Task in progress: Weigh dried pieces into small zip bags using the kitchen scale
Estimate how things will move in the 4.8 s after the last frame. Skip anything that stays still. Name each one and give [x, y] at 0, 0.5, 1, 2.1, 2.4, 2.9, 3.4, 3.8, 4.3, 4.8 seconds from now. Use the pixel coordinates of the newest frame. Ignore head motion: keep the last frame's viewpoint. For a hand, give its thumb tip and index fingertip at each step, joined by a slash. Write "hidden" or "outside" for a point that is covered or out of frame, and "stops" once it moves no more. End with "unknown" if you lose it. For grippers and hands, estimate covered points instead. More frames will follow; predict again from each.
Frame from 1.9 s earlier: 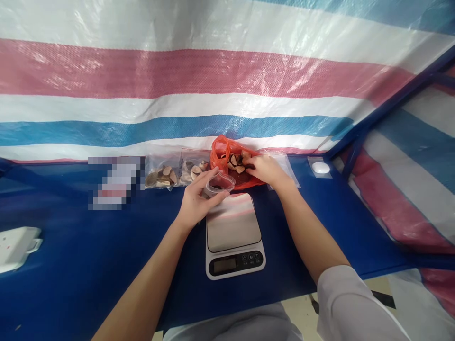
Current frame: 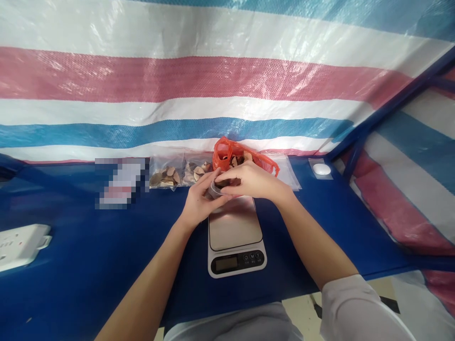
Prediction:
clear zip bag: [218, 192] [217, 193] [213, 196] [232, 203] [238, 201] stops
handful of dried pieces: [225, 183] [220, 184] hidden [229, 206] [235, 202] stops
left hand: [233, 197]/[224, 168] [229, 196]/[219, 166] [217, 191]/[213, 166] [221, 208]/[220, 190] [224, 221]/[222, 198] [216, 216]/[217, 193] [199, 217]/[199, 198] stops

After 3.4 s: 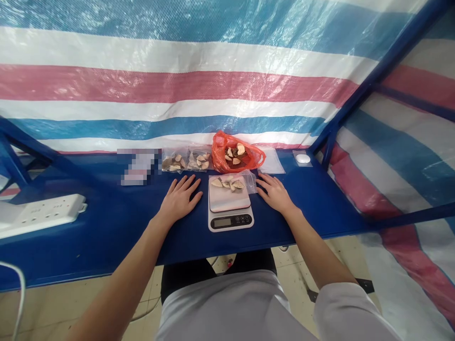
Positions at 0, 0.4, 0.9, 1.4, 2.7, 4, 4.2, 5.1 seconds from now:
clear zip bag: [232, 183] [232, 183] [232, 183] [232, 183] [234, 184] [227, 173] [227, 176] [227, 179]
right hand: [257, 187]/[254, 180] [257, 187]/[253, 179] [256, 188]/[253, 179] [256, 187]/[253, 179] [249, 181]/[247, 177] [237, 154]/[236, 158] [237, 157]/[235, 159] [236, 161]/[235, 164]

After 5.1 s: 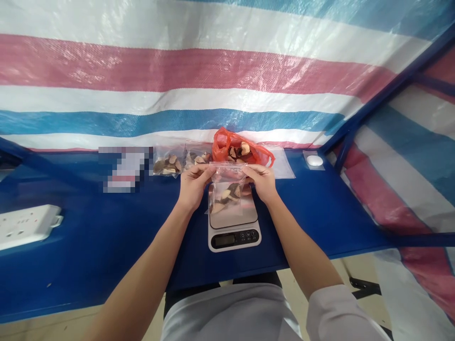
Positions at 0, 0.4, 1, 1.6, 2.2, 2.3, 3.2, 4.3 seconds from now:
left hand: [216, 168]/[214, 170] [216, 170]/[212, 172] [216, 170]/[214, 173] [214, 170]/[212, 171] [219, 172]/[217, 173] [219, 172]/[217, 172] [228, 172]/[224, 171] [225, 175]/[223, 177]
right hand: [242, 167]/[241, 170] [243, 168]/[242, 172] [242, 168]/[242, 172] [241, 169]/[241, 174] [240, 170]/[240, 174] [240, 170]/[241, 174] [242, 167]/[241, 173] [237, 175]/[235, 177]

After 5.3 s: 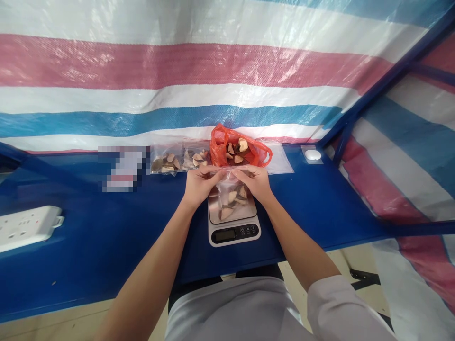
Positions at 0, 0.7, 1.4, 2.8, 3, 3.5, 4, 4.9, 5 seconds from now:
clear zip bag: [232, 192] [232, 191] [231, 193] [231, 192] [231, 193] [232, 190] [214, 183] [181, 153] [184, 156]
handful of dried pieces: [233, 199] [232, 196] [232, 198] [233, 197] [233, 198] [234, 197] [215, 191] [183, 163] [187, 163]
left hand: [226, 173]/[224, 170] [227, 173]/[224, 172] [231, 174]/[228, 172] [226, 171]/[225, 173] [226, 171]/[225, 172] [222, 168]/[222, 173] [201, 161]/[205, 165] [168, 139]/[173, 143] [171, 149]/[177, 150]
right hand: [234, 171]/[232, 172] [238, 169]/[235, 172] [238, 170]/[234, 174] [236, 169]/[235, 172] [235, 170]/[234, 172] [241, 166]/[238, 168] [220, 169]/[218, 167] [194, 133]/[193, 139] [199, 135]/[196, 138]

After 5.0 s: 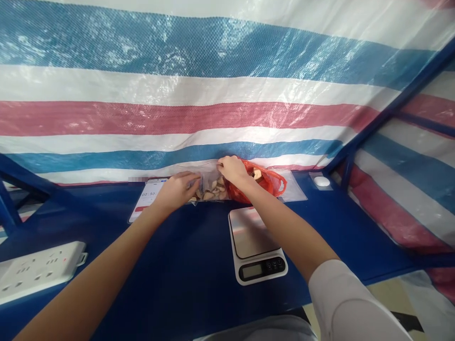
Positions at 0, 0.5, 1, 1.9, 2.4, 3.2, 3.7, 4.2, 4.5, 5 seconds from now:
left hand: [199, 180]/[202, 180] [196, 191]/[201, 185] [198, 191]/[201, 184] [222, 217]/[221, 204] stops
right hand: [221, 166]/[217, 168] [210, 188]/[206, 185] [212, 191]/[206, 186] [284, 207]/[275, 198] [280, 208]/[275, 198] [281, 208]/[274, 199] [287, 204]/[282, 191] [287, 200]/[279, 196] [288, 199]/[281, 196] [295, 197]/[287, 194]

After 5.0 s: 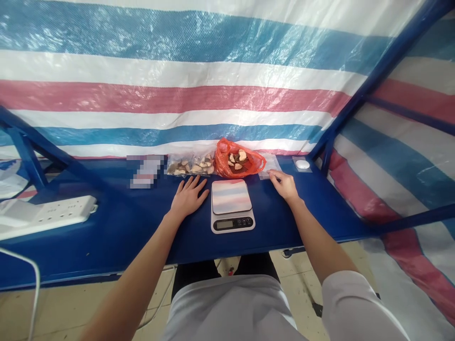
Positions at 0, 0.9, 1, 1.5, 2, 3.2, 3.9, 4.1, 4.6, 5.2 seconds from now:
clear zip bag: [269, 166] [245, 169] [238, 169] [231, 176] [203, 171] [208, 169] [209, 179] [212, 179] [218, 180] [217, 180]
left hand: [207, 191]/[206, 180] [228, 171]/[229, 166] [229, 169]/[229, 164] [223, 170]/[222, 166] [200, 164]/[201, 163] [204, 168]/[199, 176] [217, 165]/[217, 171] [218, 161]/[217, 171] [222, 169]/[220, 176] [222, 173]/[219, 180]
right hand: [271, 174]/[266, 173] [245, 156]/[239, 158] [242, 154]/[236, 159] [242, 159]/[237, 161] [221, 159]/[215, 164] [222, 161]/[220, 164] [220, 170]/[217, 170] [220, 171]/[217, 173] [222, 172]/[221, 174] [224, 174]/[224, 176]

